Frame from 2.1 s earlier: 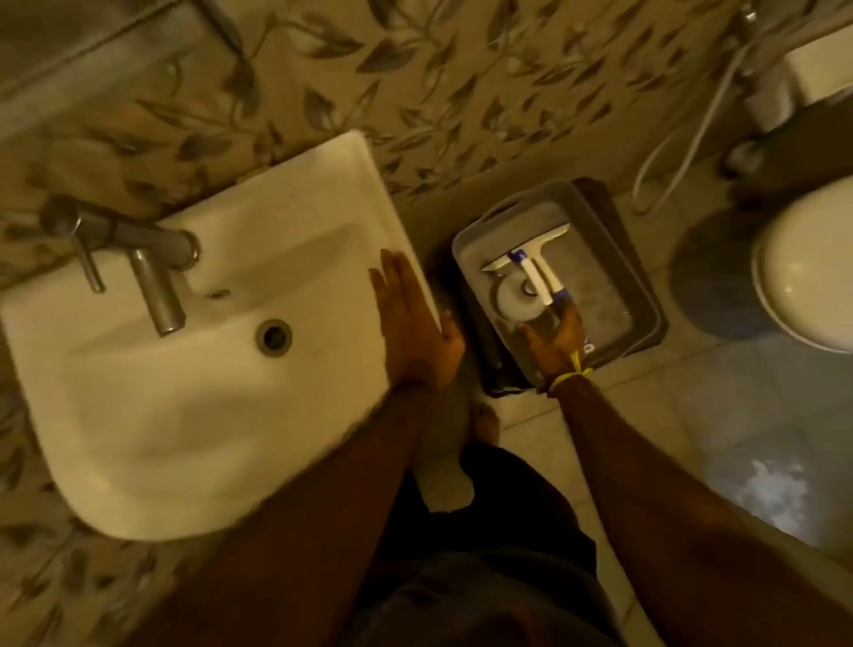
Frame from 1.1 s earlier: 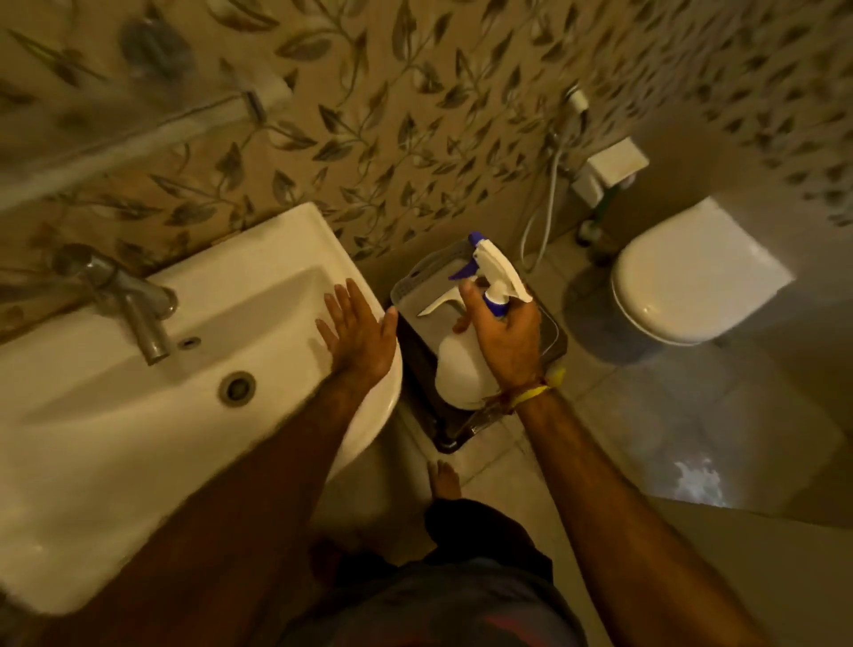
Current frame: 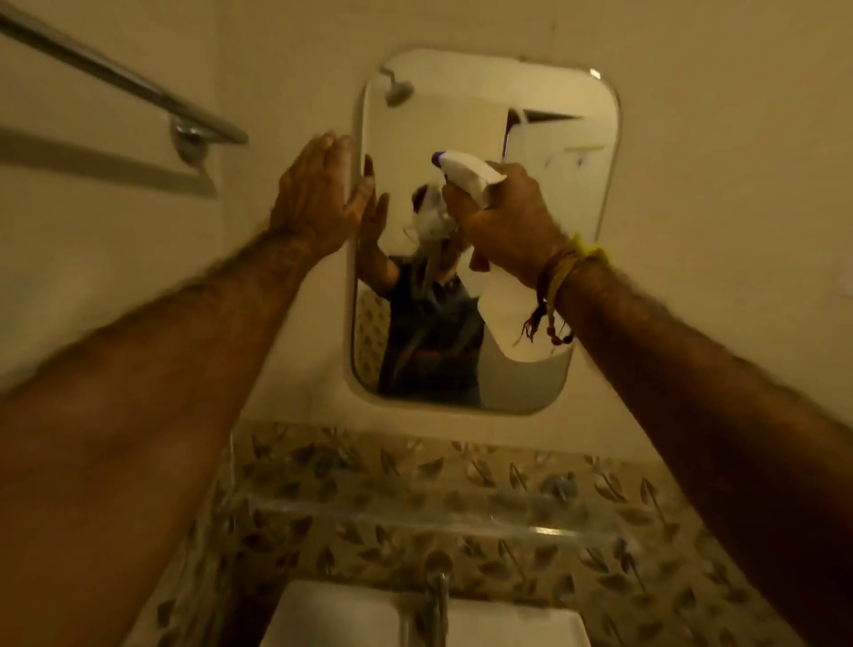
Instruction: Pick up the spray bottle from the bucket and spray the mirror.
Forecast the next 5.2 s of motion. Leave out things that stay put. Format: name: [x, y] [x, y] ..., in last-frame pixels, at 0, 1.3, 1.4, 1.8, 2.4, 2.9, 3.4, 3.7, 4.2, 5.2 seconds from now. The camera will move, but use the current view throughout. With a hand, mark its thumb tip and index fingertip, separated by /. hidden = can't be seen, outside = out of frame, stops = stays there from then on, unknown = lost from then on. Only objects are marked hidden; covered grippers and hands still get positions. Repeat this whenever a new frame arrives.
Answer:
white spray bottle with blue nozzle: [504, 269] [541, 231] [510, 226] [462, 281] [571, 279] [530, 311] [436, 355] [431, 414] [485, 369] [587, 315]
left hand: [366, 178]/[342, 137] [374, 187]/[344, 140] [373, 199]/[345, 149] [370, 218]/[350, 169] [376, 216]/[348, 168] [379, 228]/[341, 186] [361, 255]/[333, 210] [370, 263]/[342, 215] [385, 243]/[346, 195] [403, 211]/[370, 145]
right hand: [447, 185]/[460, 171] [506, 126]/[510, 139] [463, 129]/[469, 138] [418, 200]/[424, 198] [553, 194]/[561, 201] [497, 229]/[504, 229] [397, 296]/[415, 277] [383, 369]/[392, 368] [453, 320]/[457, 301] [575, 233]/[581, 240]

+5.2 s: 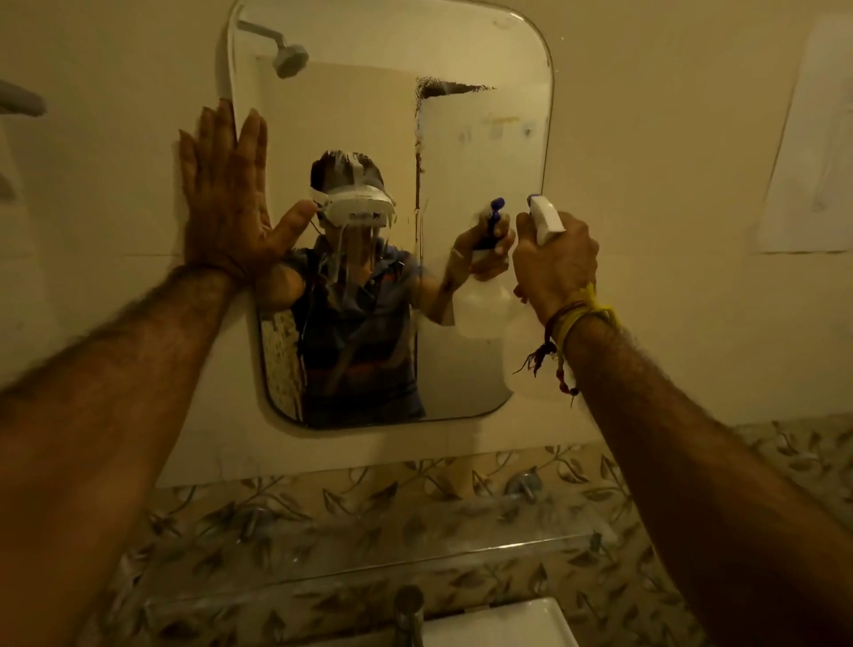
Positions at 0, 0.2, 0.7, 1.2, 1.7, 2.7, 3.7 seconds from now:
white spray bottle with blue nozzle: [544, 307] [542, 335] [429, 372] [508, 434] [487, 506] [568, 641] outside
left hand: [306, 201]/[246, 113] [307, 203]/[251, 119] [303, 242]/[252, 169] [310, 277]/[254, 213] [297, 364]/[250, 306] [483, 544]/[449, 474] outside
right hand: [520, 212]/[526, 220] [511, 249]/[519, 257] [374, 284]/[380, 265] [459, 349]/[467, 361] [433, 419]/[445, 430] [540, 519]/[538, 526] outside

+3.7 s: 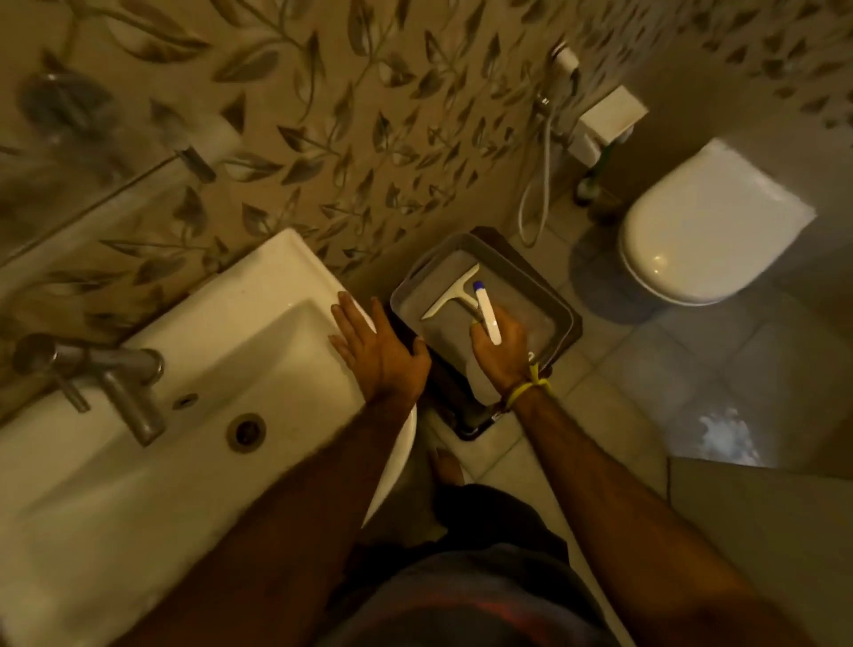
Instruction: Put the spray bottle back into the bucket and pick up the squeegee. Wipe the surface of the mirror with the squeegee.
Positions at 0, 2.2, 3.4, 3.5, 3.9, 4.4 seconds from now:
white spray bottle with blue nozzle: [486, 355] [458, 306] hidden hidden hidden hidden
white and blue squeegee: [468, 302] [482, 282] outside hidden hidden hidden
left hand: [422, 338]/[371, 299] [408, 346]/[408, 325] outside unknown
right hand: [475, 327]/[476, 310] [487, 286]/[490, 282] outside unknown

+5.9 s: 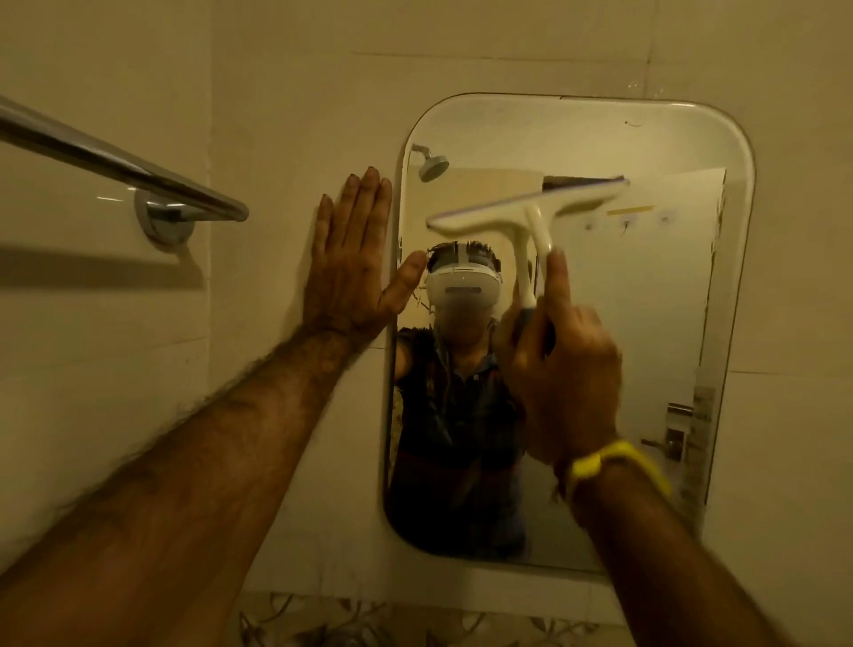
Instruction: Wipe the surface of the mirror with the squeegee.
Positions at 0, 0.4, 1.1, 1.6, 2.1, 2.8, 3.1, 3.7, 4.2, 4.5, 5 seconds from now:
white and blue squeegee: [545, 257] [570, 173] [607, 251] [667, 218] [664, 213] [552, 246] [510, 186] [492, 187] [550, 249] [597, 272] [675, 250]
left hand: [417, 249]/[377, 180] [387, 242]/[368, 182] [413, 254]/[387, 188] [419, 257]/[396, 189] [418, 256]/[394, 189] [410, 251]/[388, 189] [399, 246]/[364, 181] [401, 248]/[365, 188] [419, 273]/[381, 208] [439, 299]/[403, 228] [444, 305]/[416, 233]
right hand: [528, 307]/[562, 251] [557, 219]/[592, 159] [580, 272]/[636, 225] [654, 221]/[708, 181] [649, 217]/[705, 177] [526, 266]/[585, 221] [497, 215]/[533, 153] [492, 221]/[504, 154] [545, 289]/[564, 233] [579, 306]/[615, 248] [657, 274]/[706, 229]

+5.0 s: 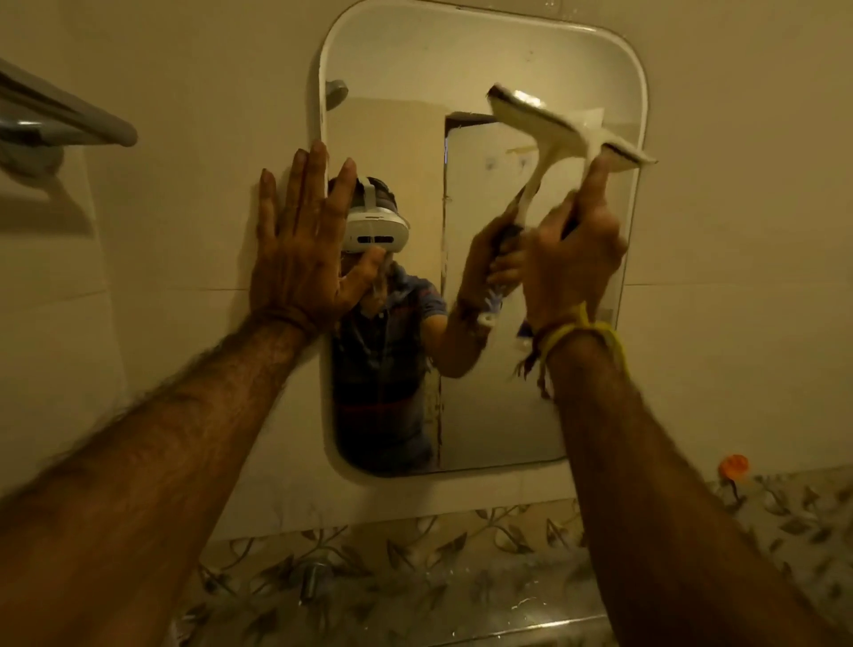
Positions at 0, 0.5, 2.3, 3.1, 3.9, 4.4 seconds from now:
white and blue squeegee: [588, 173] [586, 199] [449, 303] [544, 311] [603, 264] [566, 300]
left hand: [379, 239]/[342, 162] [379, 244]/[346, 165] [372, 249]/[321, 171] [379, 289]/[339, 217] stops
right hand: [573, 196]/[613, 152] [580, 206]/[620, 177] [453, 342]/[464, 286] [535, 356]/[556, 311] [598, 263]/[633, 244] [559, 308]/[603, 279]

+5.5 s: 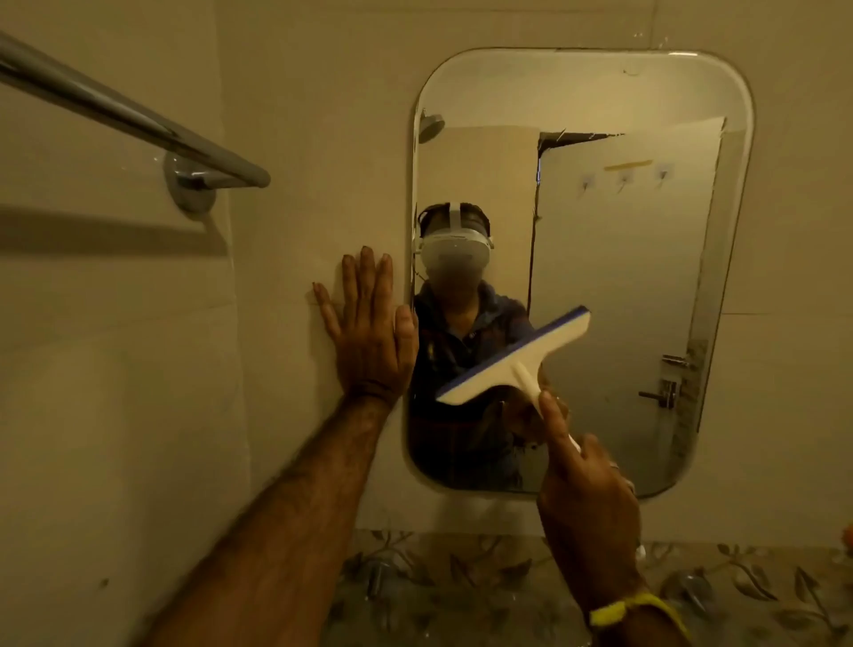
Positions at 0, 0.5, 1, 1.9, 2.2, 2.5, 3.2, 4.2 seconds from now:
white and blue squeegee: [538, 399] [575, 413] [650, 394] [529, 434] [507, 435] [462, 351] [551, 486] [685, 462]
left hand: [399, 302]/[379, 257] [409, 318]/[385, 271] [406, 315]/[384, 269] [409, 320]/[388, 273] [406, 325]/[385, 274] [396, 328]/[359, 275] [417, 360]/[379, 314] [440, 365]/[390, 325]
right hand: [561, 443]/[552, 390] [591, 462]/[594, 406] [634, 421]/[675, 374] [509, 443]/[554, 408] [486, 465]/[529, 411] [480, 388]/[470, 330] [568, 540]/[555, 472] [681, 474]/[704, 430]

